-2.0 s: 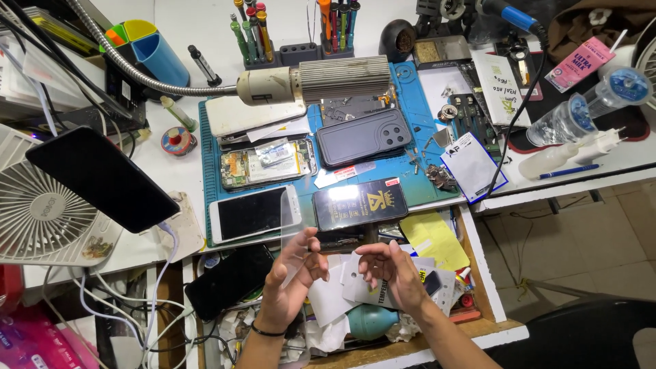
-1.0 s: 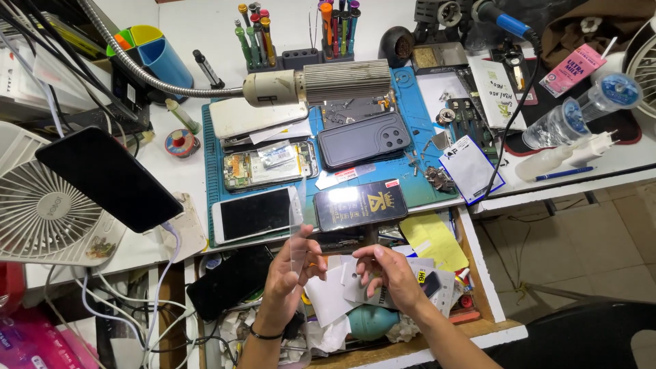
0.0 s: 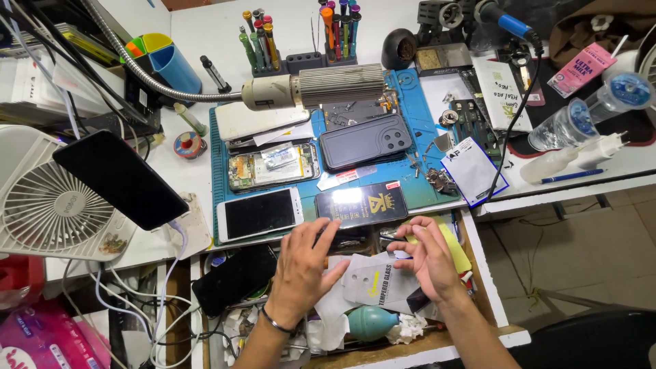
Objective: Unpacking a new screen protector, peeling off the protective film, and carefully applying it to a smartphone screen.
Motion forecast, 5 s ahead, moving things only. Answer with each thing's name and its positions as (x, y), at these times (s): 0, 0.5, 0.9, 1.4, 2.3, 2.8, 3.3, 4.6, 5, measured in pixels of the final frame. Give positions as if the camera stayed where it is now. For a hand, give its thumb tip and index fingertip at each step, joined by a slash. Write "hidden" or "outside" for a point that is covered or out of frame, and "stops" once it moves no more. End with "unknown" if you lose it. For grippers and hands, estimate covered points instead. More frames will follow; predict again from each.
black smartphone with gold-printed screen protector: (361, 205) (365, 207) (366, 209) (377, 211) (375, 218) (377, 215) (378, 215) (387, 210) (386, 209)
left hand: (347, 264)/(337, 222) (361, 232)/(368, 178) (359, 235)/(369, 175) (376, 237)/(358, 174) (350, 243)/(348, 217) stops
right hand: (412, 227)/(409, 224) (383, 239)/(380, 224) (384, 233)/(379, 227) (380, 218)/(379, 199) (384, 219)/(373, 200) (393, 207)/(374, 195) (396, 204)/(375, 194) (406, 206)/(391, 187) (405, 205)/(388, 189)

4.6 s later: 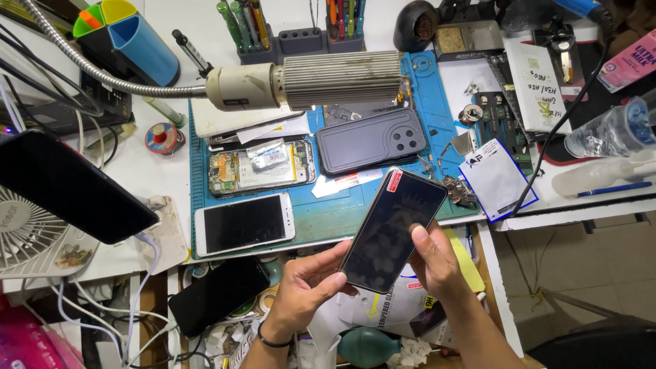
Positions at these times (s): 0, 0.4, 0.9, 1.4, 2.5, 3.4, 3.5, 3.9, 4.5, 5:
black smartphone with gold-printed screen protector: (393, 232) (391, 231) (390, 230) (389, 227) (390, 229) (389, 229) (389, 229) (389, 227) (387, 222) (369, 228)
left hand: (344, 277)/(349, 243) (345, 276)/(348, 242) (346, 274)/(347, 241) (344, 272)/(349, 239) (346, 274)/(348, 240) (347, 276)/(348, 240) (347, 276)/(348, 240) (344, 275)/(348, 240) (352, 280)/(337, 227) (376, 270)/(331, 226)
right hand: (416, 230)/(398, 201) (416, 229)/(395, 203) (414, 228)/(392, 205) (412, 222)/(390, 206) (412, 228)/(393, 204) (413, 225)/(392, 204) (414, 225)/(393, 203) (413, 223)/(393, 204) (410, 219)/(391, 208) (386, 232)/(371, 219)

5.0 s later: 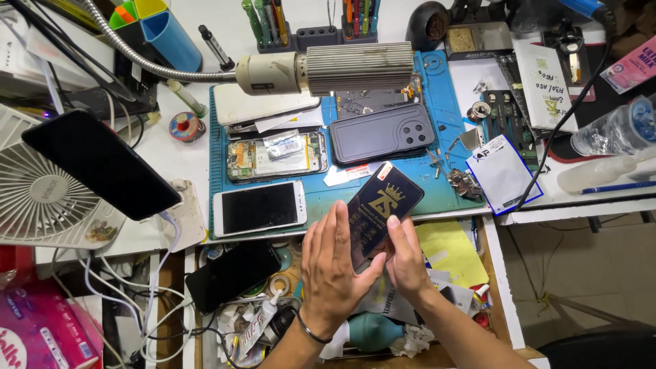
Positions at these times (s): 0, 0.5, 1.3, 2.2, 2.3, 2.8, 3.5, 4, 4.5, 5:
black smartphone with gold-printed screen protector: (376, 213) (384, 215) (405, 214) (403, 206) (396, 209) (387, 210) stops
left hand: (382, 253)/(341, 206) (402, 237)/(366, 194) (425, 236)/(407, 205) (357, 251)/(356, 225) (356, 250)/(358, 229) (346, 249)/(349, 225) (344, 248)/(347, 229) (345, 250)/(350, 231) (343, 254)/(350, 238) (339, 250)/(346, 238)
right hand: (392, 218)/(378, 207) (395, 225)/(394, 248) (407, 228)/(399, 220) (427, 215)/(405, 201) (421, 218)/(399, 201) (411, 218)/(387, 209) (413, 219)/(388, 207) (414, 221)/(389, 206) (412, 220)/(388, 205) (411, 223)/(398, 193)

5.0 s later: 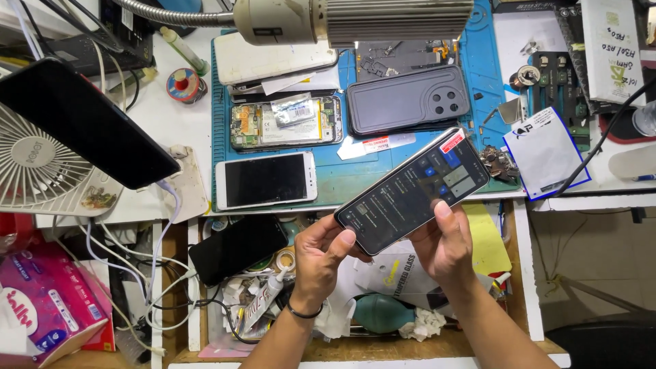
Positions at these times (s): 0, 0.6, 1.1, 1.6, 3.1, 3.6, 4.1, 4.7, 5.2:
black smartphone with gold-printed screen protector: (412, 192) (412, 194) (413, 195) (412, 193) (410, 197) (401, 202) stops
left hand: (353, 234)/(360, 219) (355, 241)/(361, 220) (355, 240)/(362, 221) (355, 239)/(361, 221) (354, 238)/(361, 222) (343, 235)/(351, 226) (338, 239)/(344, 235) (342, 238)/(350, 225) (340, 239)/(350, 222)
right hand: (438, 208)/(422, 171) (437, 207)/(420, 174) (436, 207)/(412, 186) (436, 205)/(409, 191) (435, 212)/(418, 184) (490, 193)/(455, 159) (480, 203)/(454, 166) (480, 194)/(452, 159) (476, 194)/(452, 159)

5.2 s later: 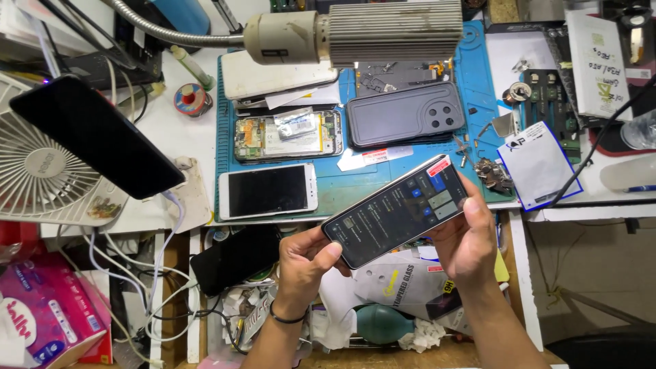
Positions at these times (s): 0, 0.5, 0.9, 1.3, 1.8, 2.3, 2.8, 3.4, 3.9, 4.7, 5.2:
right hand: (470, 203)/(447, 169) (471, 202)/(444, 170) (471, 203)/(446, 171) (470, 204)/(447, 171) (469, 203)/(445, 171) (466, 202)/(441, 168) (462, 199)/(438, 167) (458, 195)/(436, 165) (463, 195)/(439, 165) (453, 193)/(430, 168) (450, 193)/(428, 169)

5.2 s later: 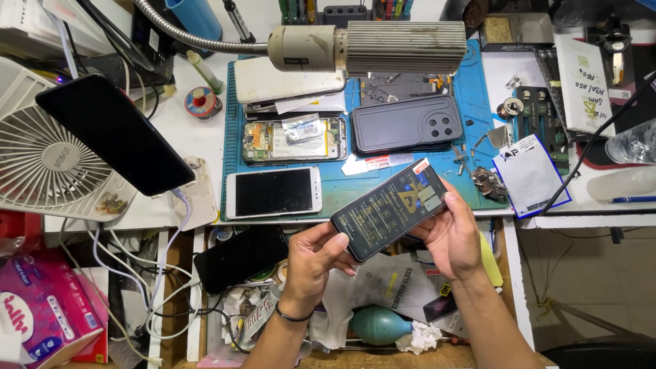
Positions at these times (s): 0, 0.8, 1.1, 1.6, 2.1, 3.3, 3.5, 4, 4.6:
right hand: (449, 196)/(428, 173) (452, 195)/(430, 174) (451, 194)/(429, 174) (462, 197)/(441, 172) (465, 202)/(443, 174) (463, 207)/(441, 179) (472, 205)/(440, 177) (469, 200)/(431, 172) (465, 200)/(426, 177)

